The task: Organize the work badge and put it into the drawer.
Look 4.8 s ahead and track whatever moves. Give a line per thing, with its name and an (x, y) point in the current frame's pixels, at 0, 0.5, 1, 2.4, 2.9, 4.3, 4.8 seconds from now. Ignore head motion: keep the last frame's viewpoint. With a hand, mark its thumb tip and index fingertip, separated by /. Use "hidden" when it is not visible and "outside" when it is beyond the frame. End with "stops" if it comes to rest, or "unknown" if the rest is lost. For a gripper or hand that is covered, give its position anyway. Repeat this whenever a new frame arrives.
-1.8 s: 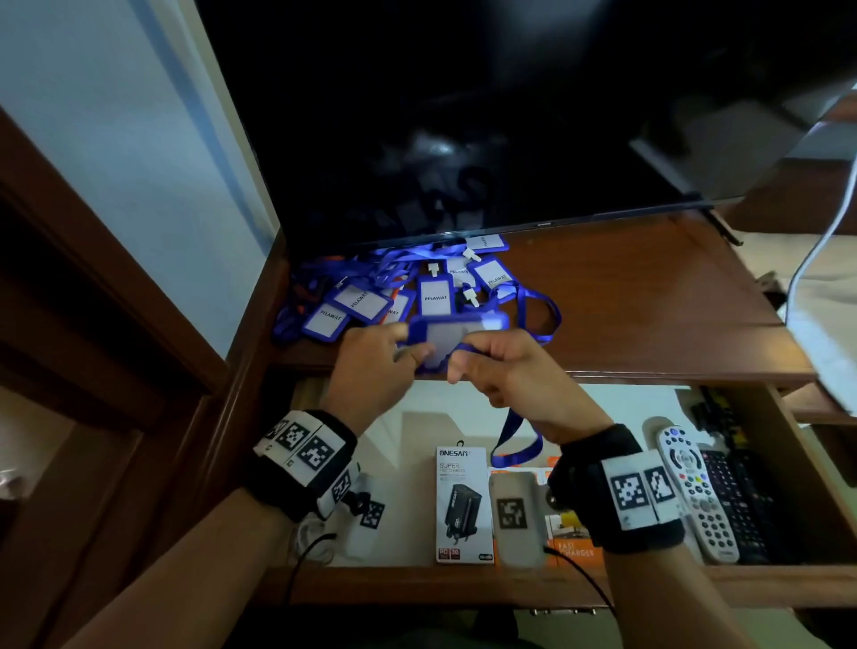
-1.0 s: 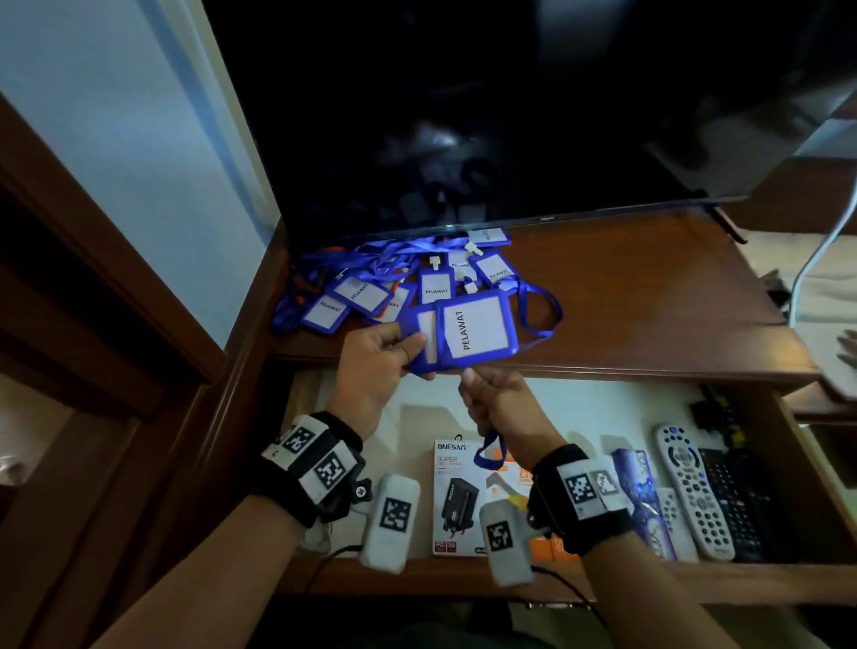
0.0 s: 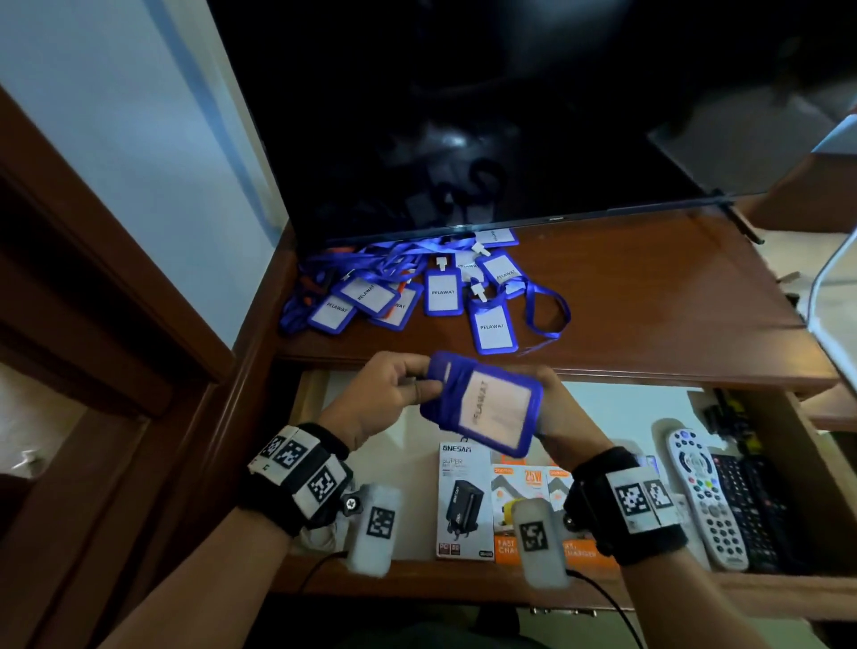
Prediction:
blue visitor badge with lanyard: (485, 404) (483, 377) (426, 385) (359, 514) (378, 523) stops
blue visitor badge with lanyard: (493, 325) (493, 325) (493, 325) (490, 311) (527, 315) (852, 413) (721, 394)
left hand: (439, 387)/(458, 375) (425, 370)/(436, 363) (380, 391)/(391, 386) (374, 489)/(373, 467) (415, 414)/(417, 403) (644, 358)/(647, 378) (614, 346)/(613, 358)
right hand: (479, 396)/(481, 408) (452, 397)/(458, 419) (434, 403)/(417, 424) (481, 337)/(515, 306) (538, 326)/(531, 326) (851, 414)/(798, 399) (691, 410)/(666, 366)

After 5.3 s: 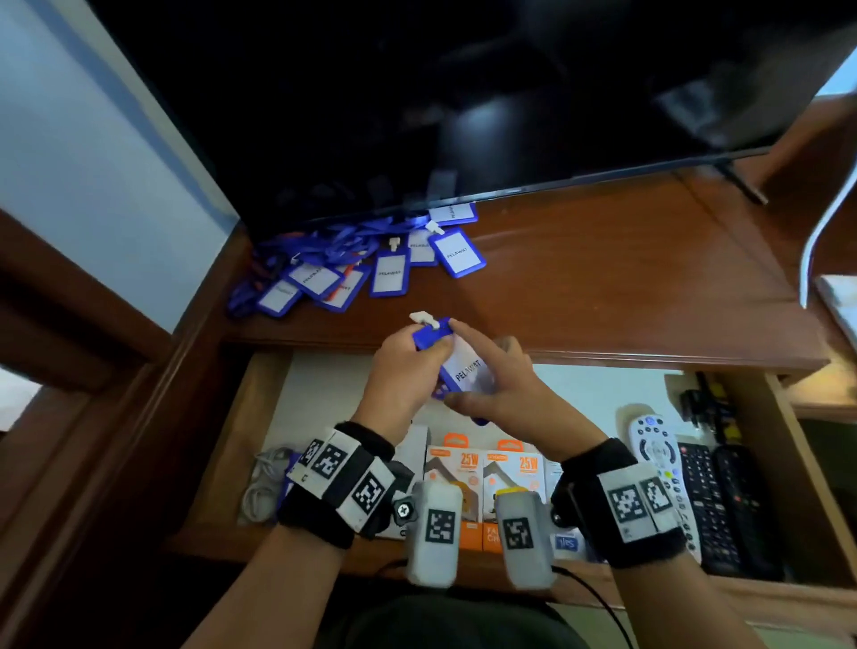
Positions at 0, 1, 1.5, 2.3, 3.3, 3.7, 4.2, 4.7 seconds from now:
blue visitor badge with lanyard: (455, 364) (469, 346) (488, 383) (466, 344) (457, 425) (392, 323) (372, 439) (372, 389)
left hand: (451, 336)/(457, 340) (450, 324)/(451, 313) (441, 363)/(451, 339) (433, 359)/(439, 348) (422, 403)/(439, 389) (365, 345)/(372, 331) (342, 429)/(343, 428) (339, 401)/(349, 382)
right hand: (443, 392)/(446, 321) (476, 346)/(475, 356) (496, 375)/(488, 380) (519, 346)/(503, 366) (452, 372)/(471, 388) (413, 372)/(420, 399) (357, 401)/(377, 411) (355, 375)/(363, 384)

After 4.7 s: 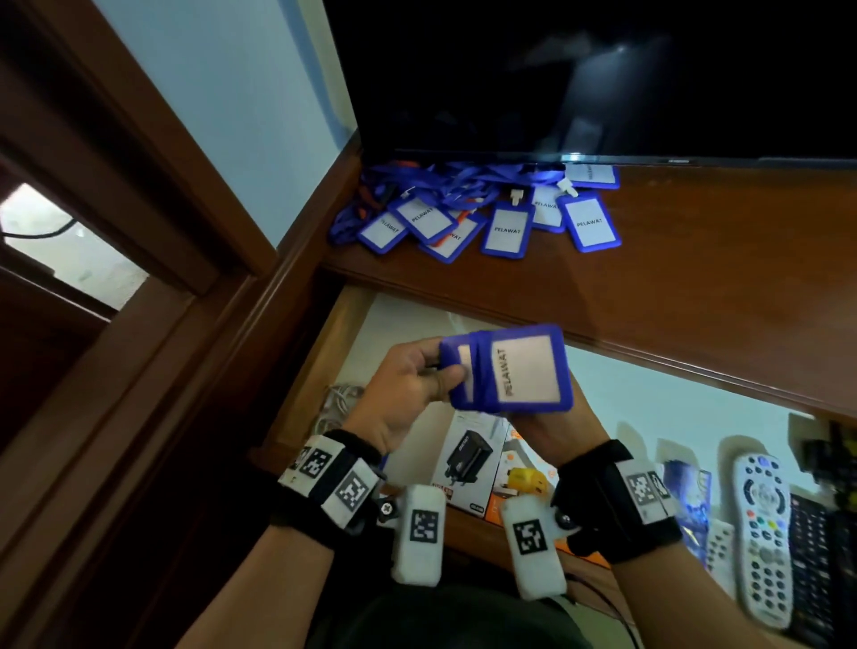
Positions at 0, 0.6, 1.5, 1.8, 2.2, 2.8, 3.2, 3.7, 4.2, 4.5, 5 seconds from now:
blue visitor badge with lanyard: (376, 455) (376, 455) (376, 455) (376, 455) (368, 434) stops
blue visitor badge with lanyard: (508, 369) (483, 313) (405, 435) (404, 448) (412, 440) stops
blue visitor badge with lanyard: (508, 229) (508, 229) (507, 230) (511, 228) (530, 251) (529, 250) (529, 251) (528, 251) (529, 250) (529, 250) (530, 256)
coiled white cable: (337, 407) (337, 407) (337, 407) (337, 407) (337, 407) (337, 407) (337, 407) (326, 425) (324, 417) (322, 414) (323, 406)
left hand: (457, 369)/(476, 352) (448, 325)/(464, 313) (421, 406)/(416, 403) (433, 424)/(424, 407) (388, 411)/(392, 396) (374, 411)/(386, 398) (384, 418)/(393, 394) (347, 393)/(356, 386) (361, 365)/(362, 361) (362, 356)/(366, 354) (378, 362)/(388, 346)
right hand: (491, 348)/(498, 360) (472, 338)/(464, 340) (486, 249)/(508, 212) (468, 254)/(488, 225) (496, 270)/(509, 258) (498, 275)/(507, 263) (498, 275)/(508, 264) (499, 276)/(507, 264) (499, 276)/(507, 263) (499, 276)/(507, 263) (508, 276)/(521, 262)

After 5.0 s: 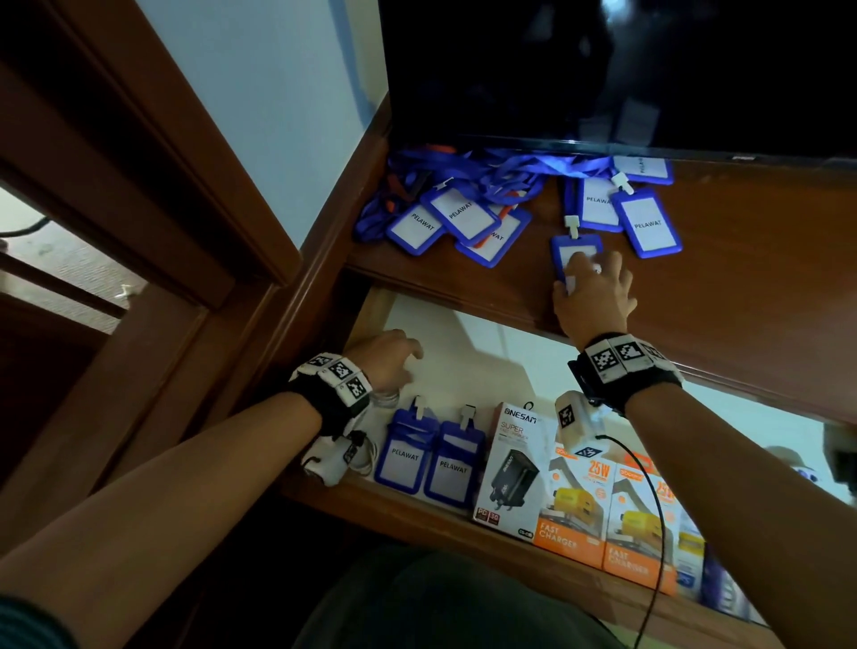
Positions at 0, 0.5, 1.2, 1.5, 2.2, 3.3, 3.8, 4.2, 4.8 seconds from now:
blue visitor badge with lanyard: (577, 261) (584, 283) (564, 341) (530, 309) (451, 248) (581, 388) (610, 408) (619, 471) (633, 424)
left hand: (410, 376)/(419, 356) (553, 272)/(547, 297) (582, 304)/(607, 284) (555, 265)/(574, 230) (456, 205)/(451, 165) (577, 346)/(591, 319) (587, 374)/(595, 329) (590, 445)/(597, 428) (594, 410)/(596, 412)
right hand: (560, 285)/(573, 270) (552, 311)/(608, 271) (600, 300)/(606, 238) (567, 273)/(566, 273) (609, 307)/(618, 289) (634, 325)/(585, 345) (611, 402)/(601, 399) (626, 468)/(604, 463) (645, 425)/(644, 430)

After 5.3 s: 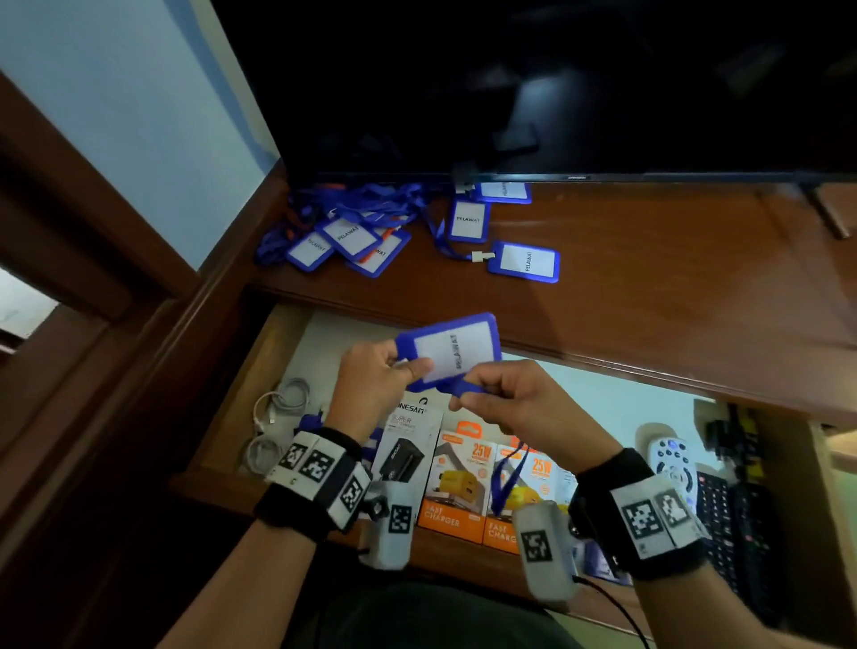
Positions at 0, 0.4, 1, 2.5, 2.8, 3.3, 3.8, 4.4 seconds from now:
blue visitor badge with lanyard: (450, 351) (485, 445) (393, 346) (286, 405) (264, 446) (275, 442) (264, 435) (245, 424)
blue visitor badge with lanyard: (525, 262) (525, 262) (525, 262) (525, 262) (526, 262) (517, 274) (499, 311) (453, 345)
left hand: (428, 357)/(425, 350) (449, 422)/(461, 412) (370, 350)/(378, 347) (299, 390)/(293, 397) (300, 414)/(295, 418) (306, 425)/(309, 420) (382, 363)/(385, 369) (454, 326)/(455, 337)
right hand: (460, 393)/(455, 408) (480, 389)/(492, 399) (411, 394)/(421, 423) (430, 339)/(421, 355) (482, 300)/(499, 279) (462, 310)/(504, 277) (487, 356)/(485, 325) (452, 357)/(445, 343)

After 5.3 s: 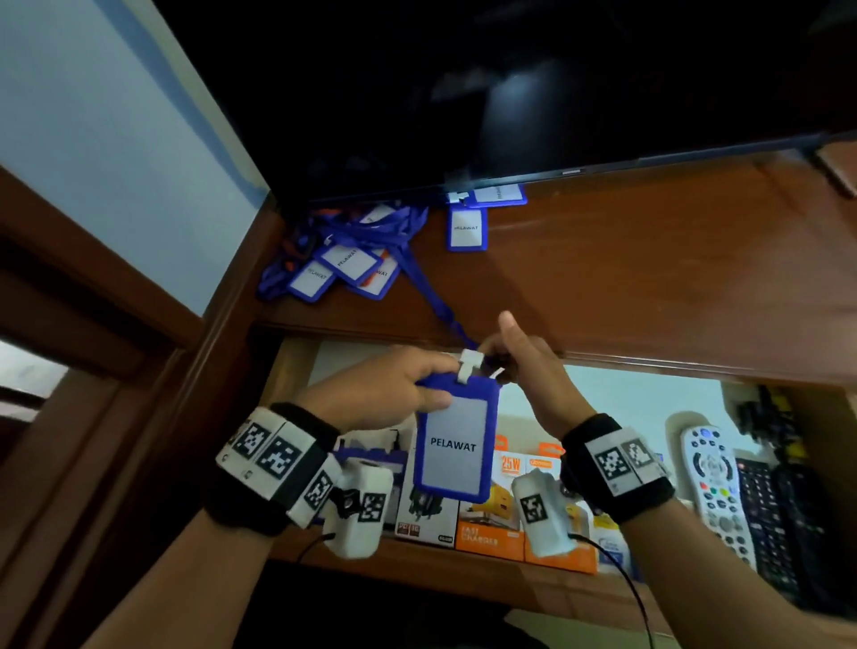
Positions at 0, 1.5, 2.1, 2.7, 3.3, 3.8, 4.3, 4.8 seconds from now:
blue visitor badge with lanyard: (455, 438) (377, 420) (368, 438) (335, 327) (389, 483) (391, 383) (374, 419) (370, 483)
left hand: (455, 395)/(477, 392) (380, 412)/(389, 396) (368, 439)/(364, 449) (345, 347)/(348, 368) (391, 451)/(386, 461) (375, 387)/(387, 393) (379, 408)/(369, 420) (371, 455)/(363, 468)
right hand: (497, 315)/(476, 368) (438, 417)/(422, 419) (425, 423)/(438, 439) (418, 421)/(421, 460) (423, 410)/(447, 429) (423, 418)/(423, 445) (381, 434)/(387, 464) (408, 426)/(410, 446)

